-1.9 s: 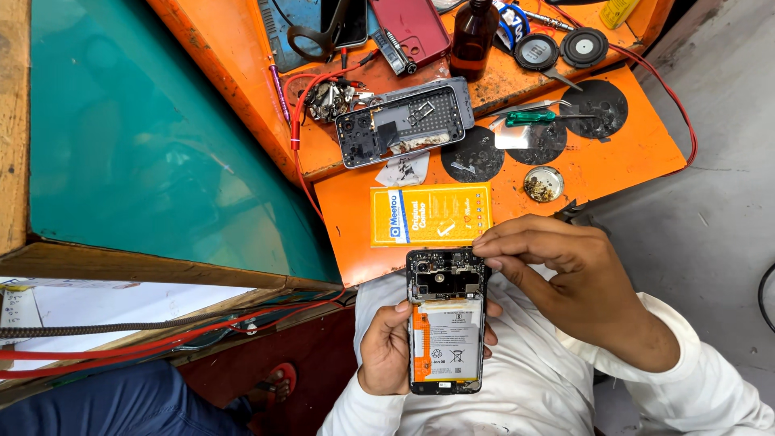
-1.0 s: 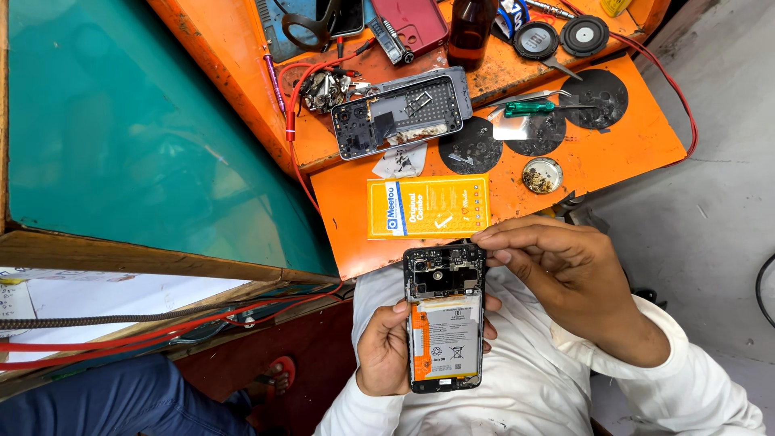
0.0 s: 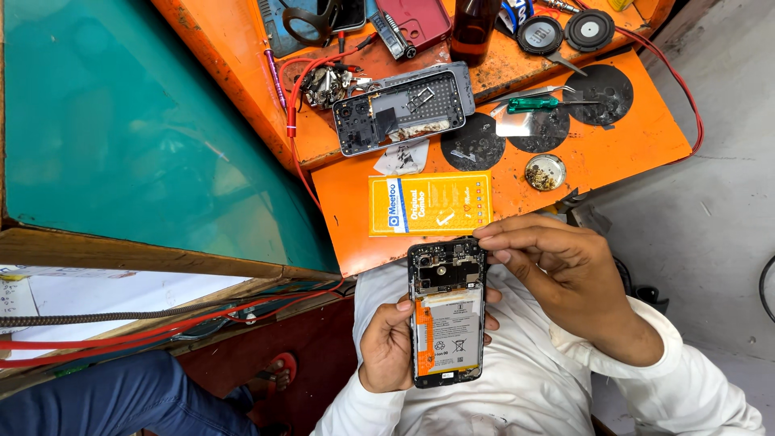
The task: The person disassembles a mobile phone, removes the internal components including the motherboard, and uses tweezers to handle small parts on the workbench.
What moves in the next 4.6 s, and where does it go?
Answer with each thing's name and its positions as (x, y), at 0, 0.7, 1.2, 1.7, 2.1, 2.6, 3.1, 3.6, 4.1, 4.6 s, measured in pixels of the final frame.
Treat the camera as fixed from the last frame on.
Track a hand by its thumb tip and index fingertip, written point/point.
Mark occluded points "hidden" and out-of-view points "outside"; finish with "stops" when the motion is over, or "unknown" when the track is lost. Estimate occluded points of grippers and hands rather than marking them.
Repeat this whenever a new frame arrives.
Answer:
opened smartphone with exposed battery: (447, 312) (401, 306) (420, 312) (427, 286) (424, 282) (428, 279) (426, 316) (414, 335) (418, 325) (424, 328)
curved metal tweezers: (533, 92) (533, 92) (533, 92) (539, 97) (556, 103) (556, 149) (587, 256) (571, 287) (580, 274) (538, 214)
left hand: (407, 298)/(473, 276) (361, 304)/(417, 271) (382, 306)/(427, 270) (391, 277)/(443, 246) (389, 272)/(439, 243) (394, 271)/(447, 239) (391, 305)/(453, 280) (382, 327)/(450, 295) (381, 297)/(453, 293) (379, 296)/(455, 294)
right hand: (503, 256)/(487, 243) (633, 157)/(628, 155) (570, 95)/(560, 89) (568, 103)/(562, 90) (599, 123)/(591, 93) (587, 200)/(541, 187) (508, 250)/(506, 238) (495, 273)/(505, 270) (504, 265)/(514, 264) (507, 259)/(501, 239)

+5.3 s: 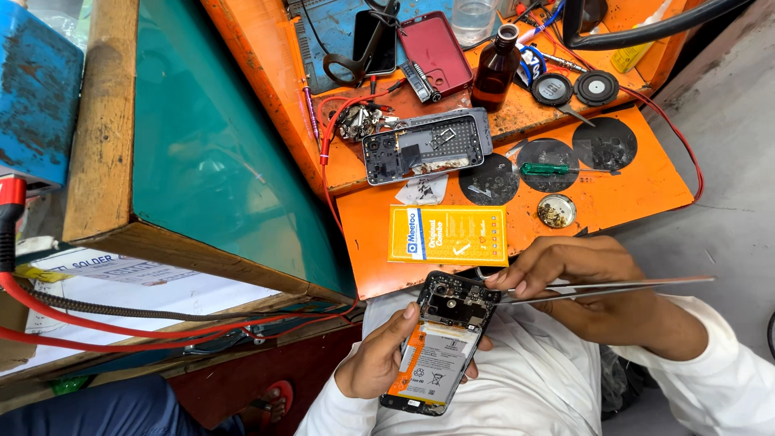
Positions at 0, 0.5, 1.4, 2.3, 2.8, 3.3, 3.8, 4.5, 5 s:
opened smartphone with exposed battery: (440, 343) (442, 345) (446, 343) (447, 343) (448, 340) (450, 339) (446, 338) (440, 330) (441, 323)
curved metal tweezers: (599, 288) (577, 248) (573, 234) (573, 237) (569, 238) (657, 295) (623, 346) (581, 335) (577, 338)
left hand: (407, 301)/(471, 310) (417, 308)/(473, 328) (420, 309)/(475, 328) (419, 305)/(476, 319) (416, 296)/(476, 303) (409, 296)/(471, 293) (406, 298)/(473, 299) (395, 291)/(468, 290) (390, 290)/(465, 289)
right hand: (521, 298)/(533, 292) (521, 290)/(521, 284) (528, 287)/(524, 273) (527, 284)/(527, 271) (540, 270)/(543, 251) (588, 297)/(601, 293) (566, 333)/(545, 328) (523, 326)/(520, 306) (513, 328)/(516, 307)

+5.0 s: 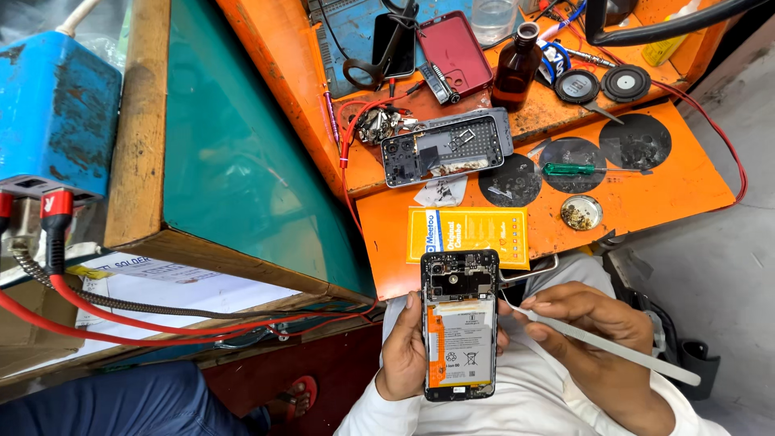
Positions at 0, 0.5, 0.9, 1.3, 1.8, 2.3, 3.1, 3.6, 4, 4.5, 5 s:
curved metal tweezers: (602, 344) (606, 331) (607, 329) (605, 326) (600, 323) (589, 300) (549, 312) (567, 316) (605, 323) (604, 322) (616, 326)
left hand: (409, 291)/(485, 291) (410, 297)/(487, 296) (409, 300)/(487, 298) (409, 301)/(486, 296) (408, 301)/(484, 294) (409, 301)/(485, 298) (404, 303)/(445, 291) (408, 300)/(451, 290) (414, 299)/(487, 290) (417, 302)/(491, 295) (416, 295)/(482, 277)
right hand: (535, 332)/(538, 311) (537, 321)/(546, 306) (535, 312)/(539, 302) (535, 310)/(535, 302) (530, 308)/(533, 300) (528, 300)/(527, 299) (529, 306)/(525, 301) (543, 310)/(537, 304) (565, 308)/(566, 302) (542, 307)/(558, 289) (539, 298)/(549, 285)

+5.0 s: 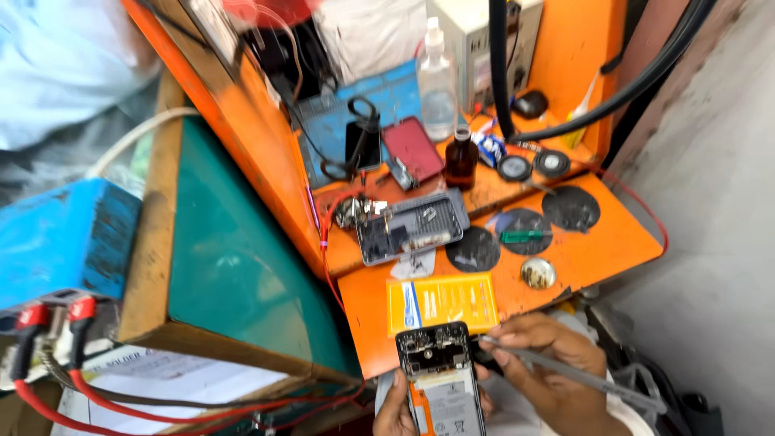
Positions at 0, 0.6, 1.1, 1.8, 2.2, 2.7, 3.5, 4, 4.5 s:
opened smartphone with exposed battery: (441, 385) (443, 376) (449, 391) (454, 394) (456, 400) (457, 399) (458, 407) (458, 400) (459, 407)
curved metal tweezers: (572, 373) (572, 377) (576, 375) (566, 371) (547, 371) (545, 352) (542, 320) (574, 323) (573, 361)
left hand: (392, 366)/(451, 341) (399, 358)/(458, 341) (403, 364)/(462, 349) (413, 367)/(477, 367) (417, 372)/(477, 374) (418, 371)/(473, 362) (420, 377)/(481, 376) (423, 388)/(487, 373) (427, 401)/(494, 400)
right hand: (503, 355)/(508, 341) (512, 355)/(507, 338) (512, 357)/(512, 342) (499, 352)/(498, 336) (481, 358)/(481, 338) (487, 349)/(485, 334) (496, 348)/(499, 332) (511, 352)/(515, 336) (496, 386)/(502, 370)

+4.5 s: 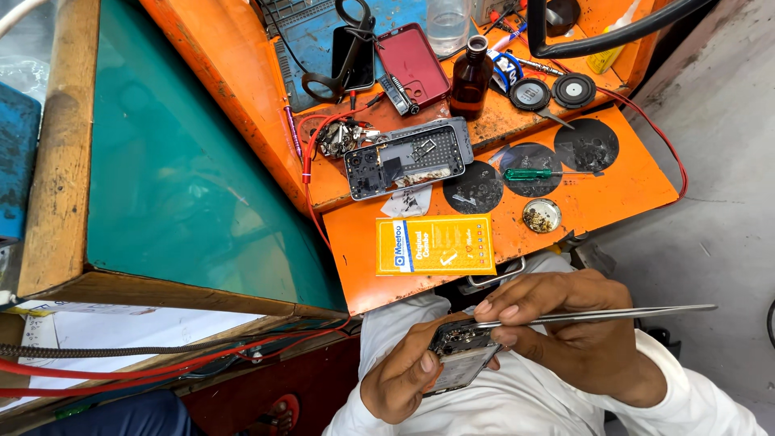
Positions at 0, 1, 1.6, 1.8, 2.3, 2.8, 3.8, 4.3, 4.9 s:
opened smartphone with exposed battery: (459, 355) (464, 352) (469, 358) (466, 357) (462, 356) (464, 360) (396, 279) (400, 258) (402, 261)
curved metal tweezers: (593, 315) (601, 304) (573, 261) (560, 262) (553, 240) (532, 241) (443, 225) stops
left hand: (426, 351)/(494, 347) (431, 340)/(451, 312) (434, 343)/(470, 341) (426, 333)/(494, 341) (425, 314)/(493, 325) (428, 322)/(496, 332) (362, 257)/(413, 246) (372, 240)/(421, 226) (370, 235)/(426, 225)
right hand: (501, 335)/(511, 320) (502, 320)/(511, 305) (501, 303)/(504, 292) (498, 298)/(502, 290) (490, 287)/(499, 280) (495, 280)/(494, 272) (456, 239)/(488, 237) (385, 92)/(390, 92) (361, 91)/(367, 76)

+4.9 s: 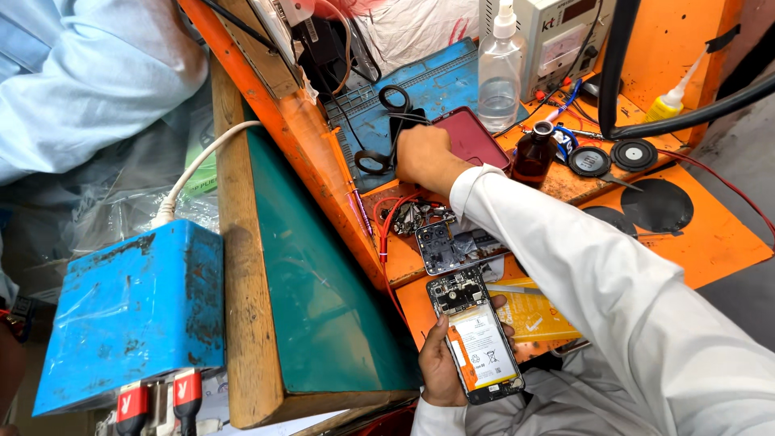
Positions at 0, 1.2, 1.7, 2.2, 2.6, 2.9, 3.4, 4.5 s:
opened smartphone with exposed battery: (475, 335) (473, 339) (471, 338) (472, 342) (475, 346) (462, 338) (461, 352) (460, 346)
mint green iPhone: (408, 126) (417, 131) (422, 135) (403, 133) (408, 124) (409, 99) (526, 240) (569, 329)
red charging cable: (386, 228) (431, 222) (454, 227) (445, 241) stops
left hand: (439, 311)/(493, 296) (433, 318)/(477, 295) (430, 316)/(475, 293) (431, 321)/(479, 301) (431, 319)/(486, 303) (422, 317)/(463, 296) (422, 329)/(459, 305) (419, 326)/(459, 300)
right hand: (405, 167)/(409, 153) (433, 147)/(441, 150) (433, 150)/(445, 151) (395, 172)/(418, 134) (397, 160)/(428, 116) (407, 152)/(443, 82) (554, 215)/(490, 232) (550, 371)/(563, 279)

